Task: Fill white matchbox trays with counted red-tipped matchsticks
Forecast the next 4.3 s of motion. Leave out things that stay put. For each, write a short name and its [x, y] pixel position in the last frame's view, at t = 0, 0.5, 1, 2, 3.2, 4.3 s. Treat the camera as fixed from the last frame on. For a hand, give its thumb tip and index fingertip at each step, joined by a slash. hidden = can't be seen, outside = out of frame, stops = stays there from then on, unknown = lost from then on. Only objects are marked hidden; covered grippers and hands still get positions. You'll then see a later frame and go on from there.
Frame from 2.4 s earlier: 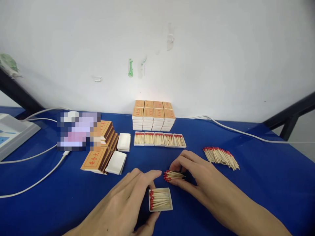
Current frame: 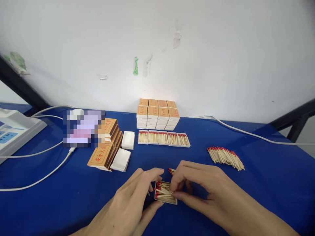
white matchbox tray: [166, 193] [168, 189] [174, 191] [174, 191] [165, 187] [166, 177]
few red-tipped matchsticks: [172, 171] [172, 171] [175, 173] [176, 172] [164, 185] hidden
left hand: [155, 198]/[161, 173] [150, 201]/[158, 170] [164, 209]/[166, 174] [153, 198]/[161, 164] [153, 193]/[158, 161] [150, 197]/[159, 164]
right hand: [173, 191]/[174, 200] [172, 187]/[168, 190] [177, 171]/[173, 176] [179, 170]/[179, 179] [167, 185]/[168, 192] [172, 185]/[163, 177]

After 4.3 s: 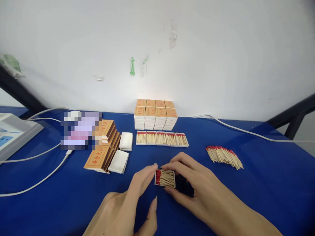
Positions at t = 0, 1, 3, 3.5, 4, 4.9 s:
white matchbox tray: [165, 178] [165, 179] [139, 153] stops
white matchbox tray: [126, 140] [126, 140] [126, 140] [125, 141] [156, 175] [161, 204]
right hand: [170, 186]/[162, 178] [169, 191]/[162, 172] [136, 159]/[135, 146] [126, 145]/[126, 151] [170, 181]/[165, 189] unknown

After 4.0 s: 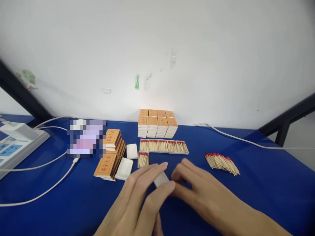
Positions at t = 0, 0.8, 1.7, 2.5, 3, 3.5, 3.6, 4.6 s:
white matchbox tray: [162, 181] [167, 211] [166, 207] [164, 202] [165, 199] stops
large pile of red-tipped matchsticks: [222, 163] hidden [199, 164] [194, 162] [194, 162] [197, 160] stops
left hand: [145, 204]/[172, 186] [171, 221]/[175, 206] [163, 211]/[174, 202] [162, 202]/[172, 192] [155, 203]/[172, 189] [157, 200]/[172, 190] stops

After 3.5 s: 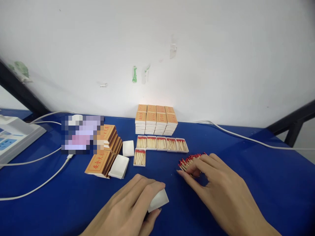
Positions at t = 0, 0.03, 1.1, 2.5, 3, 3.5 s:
left hand: [150, 200]/[167, 191] [150, 200]/[167, 191] [151, 199]/[167, 190] [153, 197]/[167, 187] [172, 205]/[172, 185] [151, 199]/[166, 188]
right hand: [183, 167]/[191, 177] [183, 167]/[191, 177] [188, 166]/[189, 170] [182, 168]/[186, 175] [188, 171]/[187, 176] [185, 168]/[189, 178]

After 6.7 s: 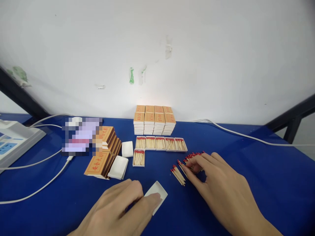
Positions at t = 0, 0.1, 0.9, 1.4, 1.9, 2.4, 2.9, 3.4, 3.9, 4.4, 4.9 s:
white matchbox tray: [156, 197] [156, 197] [163, 201] [163, 201] [163, 201] [163, 201] [163, 202] [163, 202] [163, 203] [163, 209] [162, 209]
single red-tipped matchstick: hidden hidden hidden hidden hidden hidden [184, 164] [184, 169] [170, 188] [170, 187] [173, 182]
right hand: [187, 164]/[192, 172] [187, 164]/[191, 172] [189, 163]/[193, 171] [184, 166]/[187, 174] [188, 163]/[191, 167] [190, 163]/[191, 170] [189, 159]/[191, 168] [187, 163]/[188, 170] [194, 161]/[194, 169] [190, 163]/[191, 169] [190, 162]/[190, 169]

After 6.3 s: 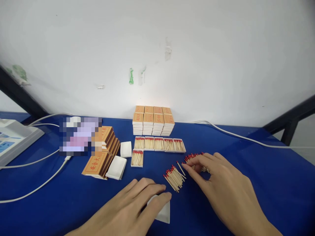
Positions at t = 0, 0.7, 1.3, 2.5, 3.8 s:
left hand: [153, 225]/[171, 197] [150, 227]/[170, 199] [154, 227]/[170, 199] [139, 210]/[170, 196] [159, 233]/[169, 196]
right hand: [186, 161]/[190, 170] [182, 165]/[184, 172] [197, 161]/[196, 169] [187, 162]/[190, 173] [194, 159]/[194, 165]

